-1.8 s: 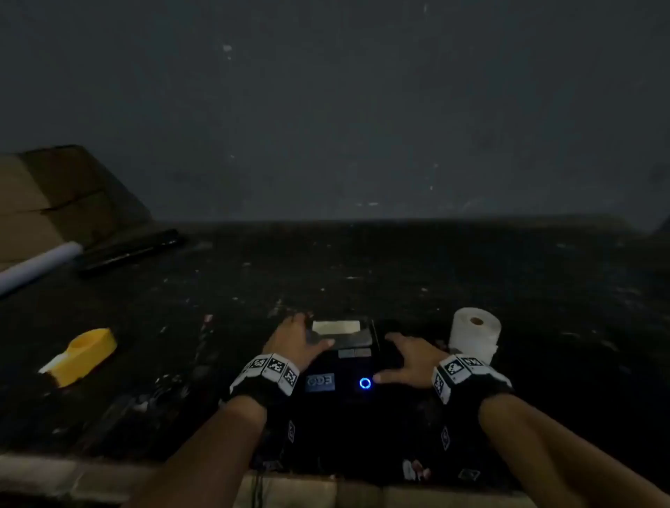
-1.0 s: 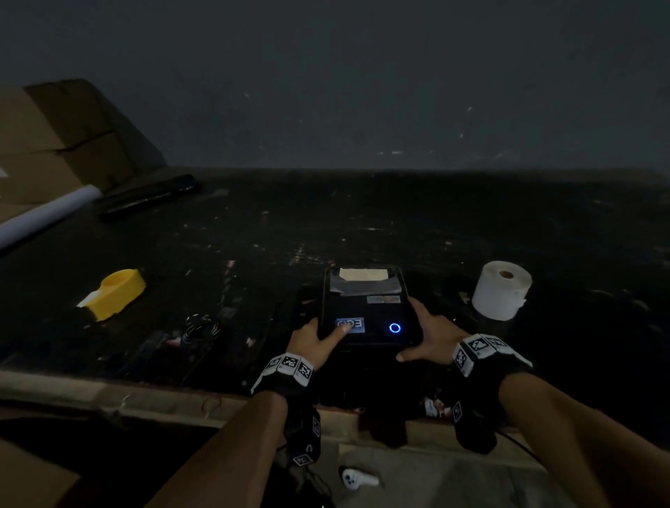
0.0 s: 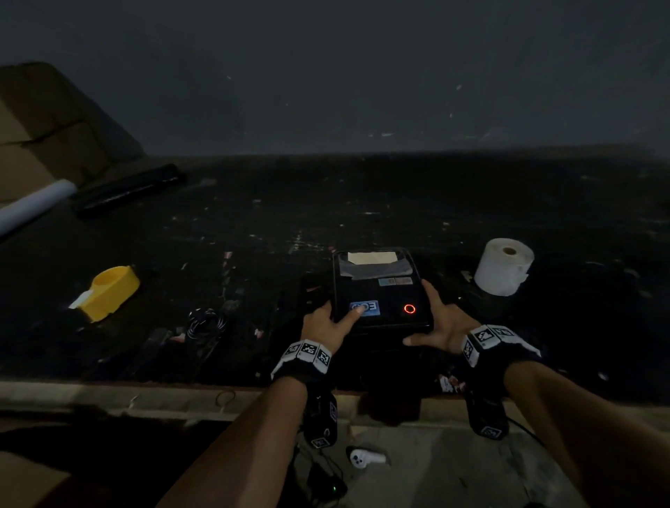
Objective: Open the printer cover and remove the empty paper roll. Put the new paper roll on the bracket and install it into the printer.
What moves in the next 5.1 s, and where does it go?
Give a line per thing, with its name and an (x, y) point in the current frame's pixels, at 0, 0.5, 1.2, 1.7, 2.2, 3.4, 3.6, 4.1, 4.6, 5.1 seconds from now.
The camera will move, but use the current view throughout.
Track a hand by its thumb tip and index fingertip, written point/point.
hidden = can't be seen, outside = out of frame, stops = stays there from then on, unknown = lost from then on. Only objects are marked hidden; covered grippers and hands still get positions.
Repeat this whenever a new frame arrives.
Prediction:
black label printer cover: (379, 289) (378, 289) (375, 231) (369, 206) (369, 214) stops
empty brown cardboard core: hidden hidden (374, 283) (374, 283) (374, 283) (388, 240) (414, 234) (536, 290) (554, 309) (541, 291)
black roll bracket spindle: hidden hidden hidden hidden hidden (417, 238) (445, 234) (571, 297) (579, 314) (555, 295)
black bracket end plate: hidden hidden hidden hidden hidden (355, 239) (380, 229) (467, 270) (468, 303) hidden
left hand: (361, 305)/(348, 302) (357, 305)/(341, 294) (346, 223)/(338, 221) (344, 193)/(334, 202) (345, 226)/(318, 216) (362, 242)/(363, 244) (381, 232)/(384, 230) (474, 276)/(463, 278) (474, 317)/(460, 310) (505, 310)/(492, 281)
right hand: (402, 340)/(423, 275) (399, 337)/(430, 283) (400, 233)/(422, 216) (396, 191)/(413, 185) (409, 201)/(426, 193) (418, 242)/(413, 222) (448, 233)/(446, 223) (582, 293)/(577, 286) (578, 305)/(572, 303) (558, 288)/(549, 285)

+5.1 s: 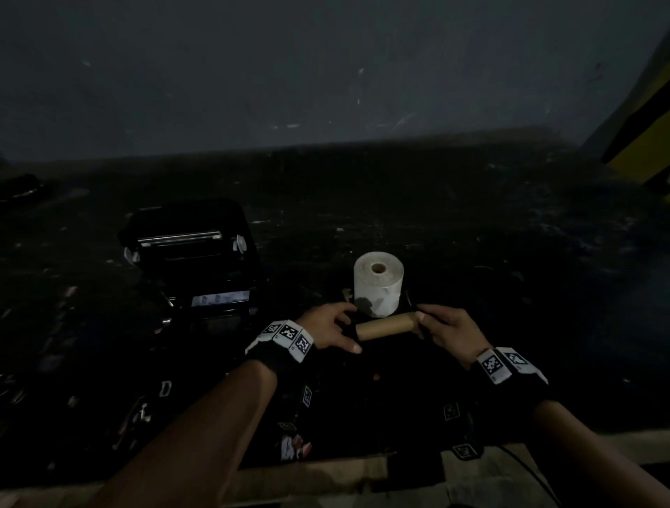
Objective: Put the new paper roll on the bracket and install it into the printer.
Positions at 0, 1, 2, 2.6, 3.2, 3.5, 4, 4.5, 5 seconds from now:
empty brown cardboard core: (386, 327) (376, 355) (377, 346) stops
white paper roll: (378, 283) (378, 283) (377, 282) (395, 255) (398, 241) (388, 245) (391, 261) (372, 276) (378, 292)
black roll bracket spindle: (418, 322) (441, 344) hidden hidden hidden hidden hidden hidden hidden
small white sealing sticker: hidden hidden hidden (410, 270) (415, 252) (406, 252) (405, 248) (452, 285) (452, 319)
left hand: (356, 349)/(355, 308) (358, 371)/(353, 357) (357, 310)/(344, 287) (395, 254)/(365, 229) (400, 218)/(373, 213) (393, 220)/(363, 219) (397, 237)/(367, 234) (374, 253)/(349, 258) (376, 271)/(355, 274)
right hand: (419, 314)/(414, 309) (469, 332)/(467, 332) (368, 294)/(372, 260) (415, 237)/(408, 248) (414, 237)/(417, 209) (400, 245)/(396, 229) (400, 250)/(398, 246) (454, 278)/(448, 274) (457, 314)/(456, 314)

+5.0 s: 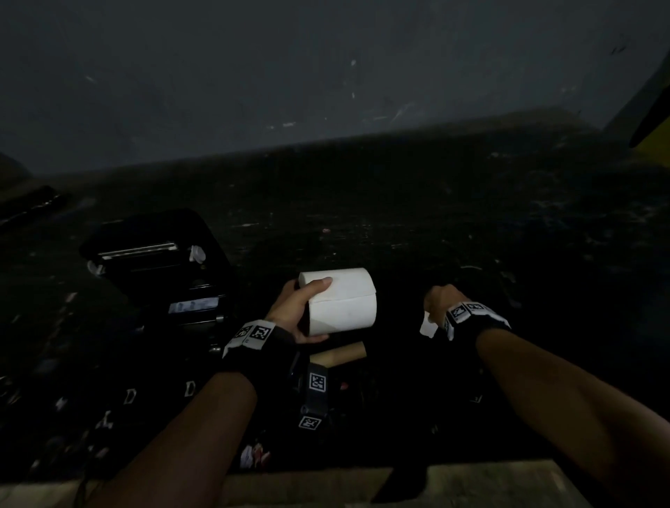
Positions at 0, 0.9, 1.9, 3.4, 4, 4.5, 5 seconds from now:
white paper roll: (339, 300) (356, 312) (323, 260) (324, 268) (314, 283) (377, 308) (378, 317)
black roll bracket spindle: hidden (435, 342) (409, 249) (365, 257) (356, 268) hidden hidden
left hand: (331, 279)/(318, 281) (352, 291)/(337, 290) (305, 244)/(312, 250) (305, 250)/(320, 244) (292, 269)/(302, 257) (301, 368)/(293, 336) (295, 366)/(293, 352)
right hand: (436, 319)/(433, 320) (431, 344)/(443, 339) (435, 227)/(442, 228) (341, 256)/(362, 242) (327, 264)/(345, 254) (387, 290)/(401, 287) (385, 298)/(403, 296)

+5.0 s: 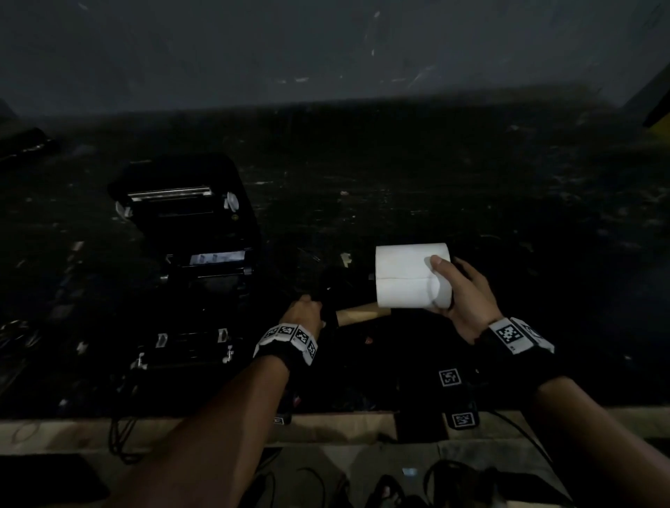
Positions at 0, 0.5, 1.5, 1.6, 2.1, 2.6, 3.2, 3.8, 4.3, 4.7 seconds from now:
white paper roll: (412, 275) (409, 275) (384, 249) (376, 249) (361, 242) (350, 237) (349, 236) (346, 224) (290, 238) (199, 265)
black roll bracket spindle: hidden hidden hidden hidden (405, 218) (392, 210) (393, 209) (390, 198) (330, 214) (240, 251)
black bracket end plate: (323, 312) (320, 311) (333, 245) (330, 244) (316, 238) (303, 235) (306, 233) (297, 228) (246, 246) (158, 277)
left hand: (320, 321)/(316, 309) (319, 320)/(308, 311) (331, 244)/(330, 230) (327, 240)/(327, 227) (311, 241)/(310, 222) (300, 235)/(298, 216) (296, 232)/(301, 212) (294, 226)/(295, 214) (247, 229)/(260, 220) (162, 270)/(173, 248)
right hand: (428, 255)/(436, 257) (423, 255)/(435, 256) (402, 232)/(404, 229) (395, 231)/(398, 225) (379, 222)/(380, 218) (367, 218)/(369, 213) (365, 214)/(370, 213) (361, 202)/(368, 201) (303, 221)/(318, 206) (224, 229)/(221, 227)

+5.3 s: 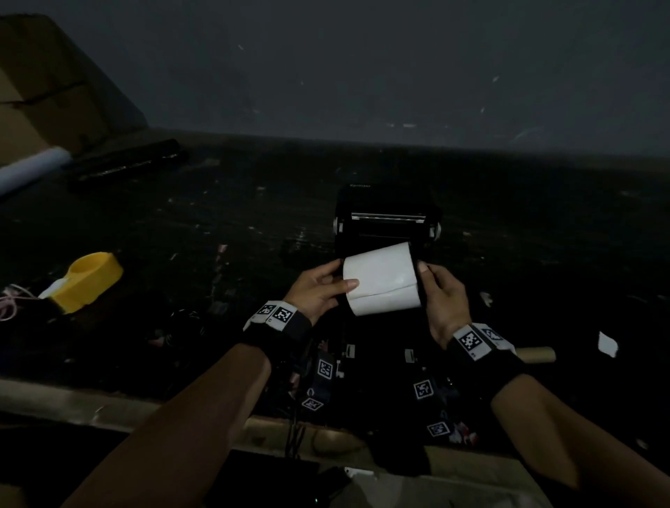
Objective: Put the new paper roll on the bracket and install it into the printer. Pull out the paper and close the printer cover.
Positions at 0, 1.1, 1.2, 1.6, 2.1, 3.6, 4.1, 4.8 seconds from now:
white paper roll: (382, 279) (379, 299) (380, 300) (379, 306) (380, 308) stops
left hand: (353, 287)/(351, 263) (357, 311)/(347, 267) (358, 311)/(348, 268) (357, 317)/(351, 273) (358, 323)/(352, 275) (354, 335)/(346, 325) (354, 333)/(344, 324) (355, 337)/(345, 340)
right hand: (420, 264)/(413, 262) (413, 306)/(415, 306) (414, 304)/(416, 305) (418, 309)/(416, 308) (417, 313)/(413, 306) (401, 334)/(406, 333) (402, 334)/(406, 333) (400, 340)/(405, 340)

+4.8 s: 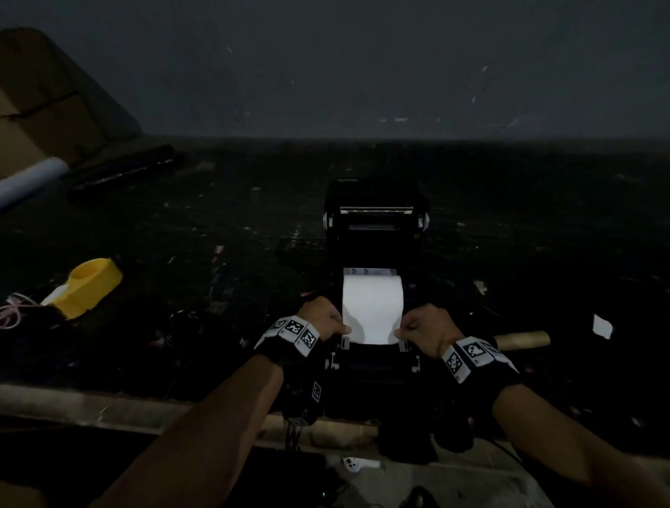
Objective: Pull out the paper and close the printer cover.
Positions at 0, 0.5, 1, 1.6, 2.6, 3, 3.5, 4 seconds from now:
left hand: (350, 329)/(341, 332) (349, 328)/(340, 327) (349, 331)/(342, 330) (348, 332)/(340, 330) (350, 335)/(336, 326) (354, 335)/(337, 329) (350, 335)/(341, 326) (355, 346)/(351, 346)
right hand: (394, 330)/(399, 330) (395, 330)/(398, 332) (394, 328)/(401, 334) (395, 326)/(399, 332) (395, 330)/(410, 327) (380, 349)/(382, 347) (405, 370)/(406, 367) (399, 376)/(402, 368)

